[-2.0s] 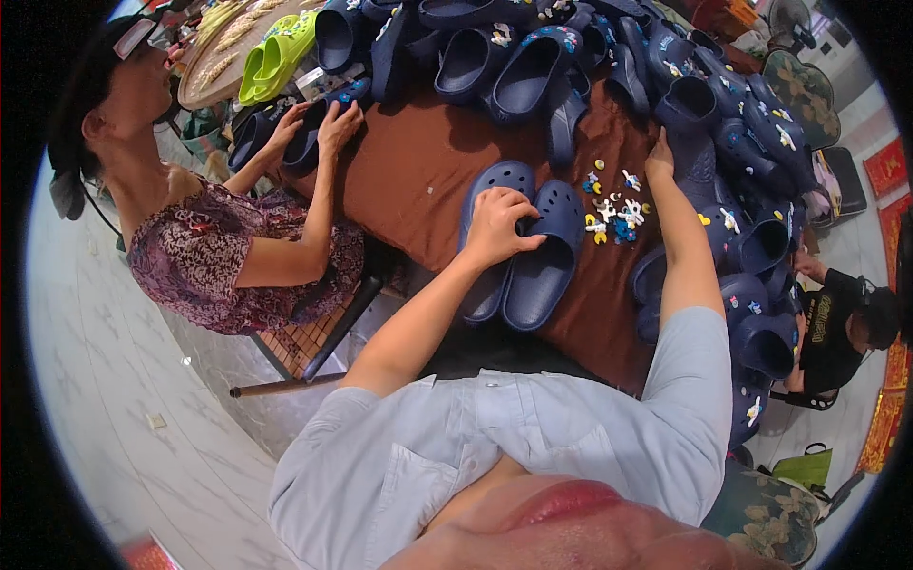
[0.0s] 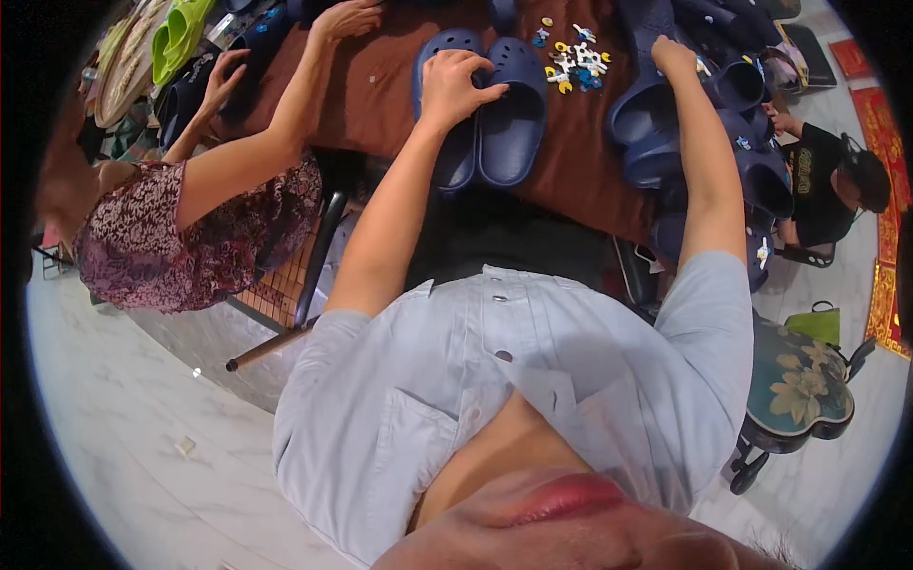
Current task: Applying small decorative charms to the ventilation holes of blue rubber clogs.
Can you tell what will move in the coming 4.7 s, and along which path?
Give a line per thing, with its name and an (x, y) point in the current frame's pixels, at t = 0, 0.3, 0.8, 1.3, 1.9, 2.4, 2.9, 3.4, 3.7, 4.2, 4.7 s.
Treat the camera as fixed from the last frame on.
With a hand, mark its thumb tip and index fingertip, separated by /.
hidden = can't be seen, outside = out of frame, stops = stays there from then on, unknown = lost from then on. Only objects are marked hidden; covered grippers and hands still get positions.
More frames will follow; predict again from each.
right hand: (661, 49)/(662, 48) (663, 54)/(663, 53) (652, 57)/(671, 53) (660, 57)/(669, 59) (665, 53)/(672, 50) (653, 55)/(656, 56) (603, 58)/(611, 51) (654, 62)/(659, 61) (654, 58)/(658, 60) (651, 73)/(660, 65) (650, 70)/(662, 69)

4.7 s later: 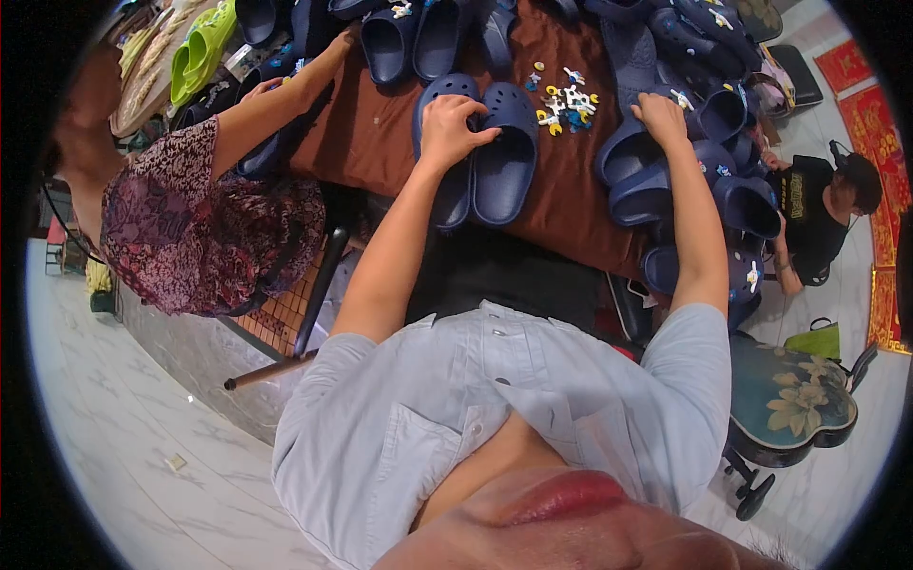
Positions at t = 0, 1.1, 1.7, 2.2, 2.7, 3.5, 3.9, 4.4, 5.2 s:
left hand: (494, 132)/(483, 112) (496, 132)/(485, 112) (497, 129)/(485, 109) (500, 77)/(492, 69) (492, 90)/(488, 85) (482, 83)/(481, 81) (483, 76)/(483, 74) (493, 139)/(478, 105) (486, 143)/(477, 118)
right hand: (635, 108)/(646, 106) (570, 106)/(575, 101) (566, 112)/(570, 110) (560, 149)/(562, 148) (568, 137)/(571, 132) (575, 86)/(575, 83) (525, 91)/(525, 88) (522, 99)/(524, 97) (529, 108)/(517, 98)

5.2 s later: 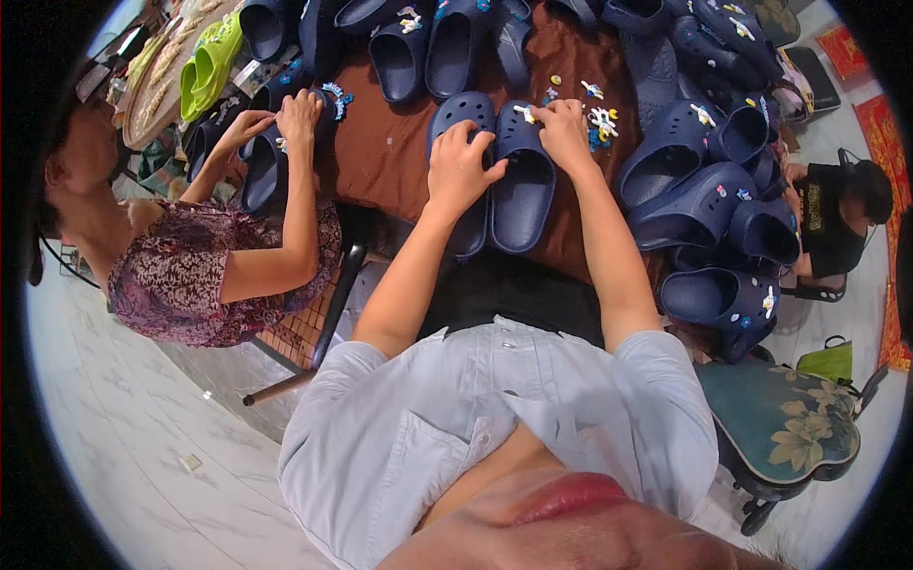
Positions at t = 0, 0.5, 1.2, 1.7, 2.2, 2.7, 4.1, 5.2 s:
right hand: (545, 122)/(533, 111) (542, 120)/(531, 115) (538, 95)/(536, 90) (528, 106)/(532, 96) (522, 109)/(531, 102) (529, 95)/(531, 97) (617, 94)/(614, 95) (548, 130)/(551, 125)

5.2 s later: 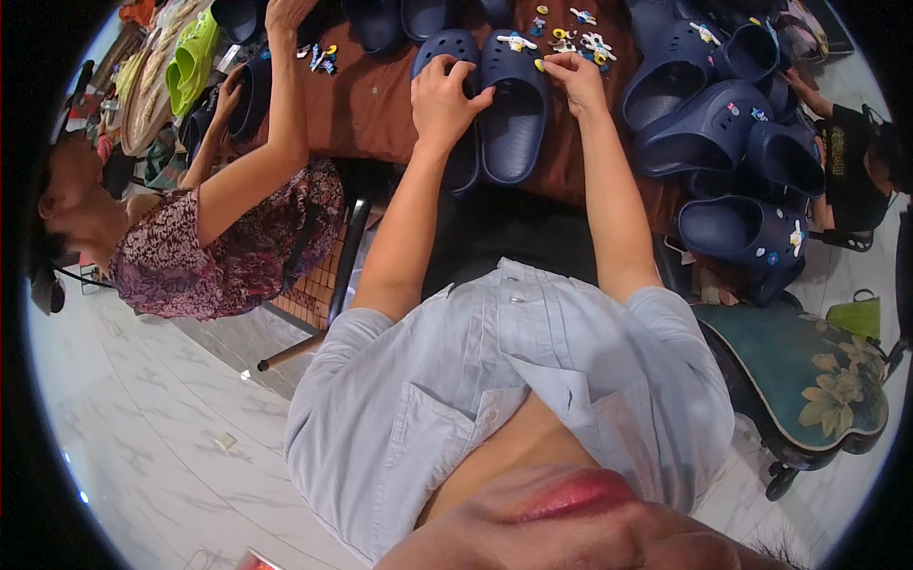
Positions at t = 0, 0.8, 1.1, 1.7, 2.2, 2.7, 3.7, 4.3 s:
round yellow charm: hidden hidden hidden hidden hidden (573, 81) (492, 55) (495, 59)
right hand: (542, 65)/(545, 61) (557, 86)/(538, 69) (551, 90)/(534, 72) (558, 82)/(547, 64) (597, 61)/(590, 49) (570, 81)/(578, 72) (502, 57)/(499, 50) (510, 61)/(504, 58)

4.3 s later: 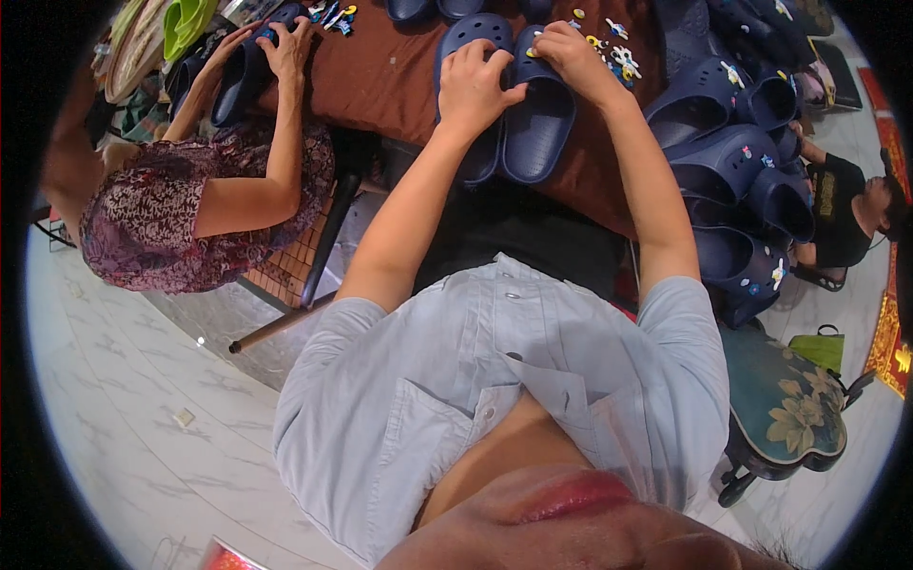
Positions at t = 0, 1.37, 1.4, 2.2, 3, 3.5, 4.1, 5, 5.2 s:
small white charm: hidden hidden hidden (603, 44) (568, 81) stops
right hand: (544, 57)/(538, 53) (633, 58)/(629, 47) (631, 54)/(627, 44) (602, 48)/(605, 38) (572, 92)/(574, 85) (576, 102)/(576, 86) (573, 107)/(567, 92) (551, 104)/(572, 87) (557, 94)/(567, 91)

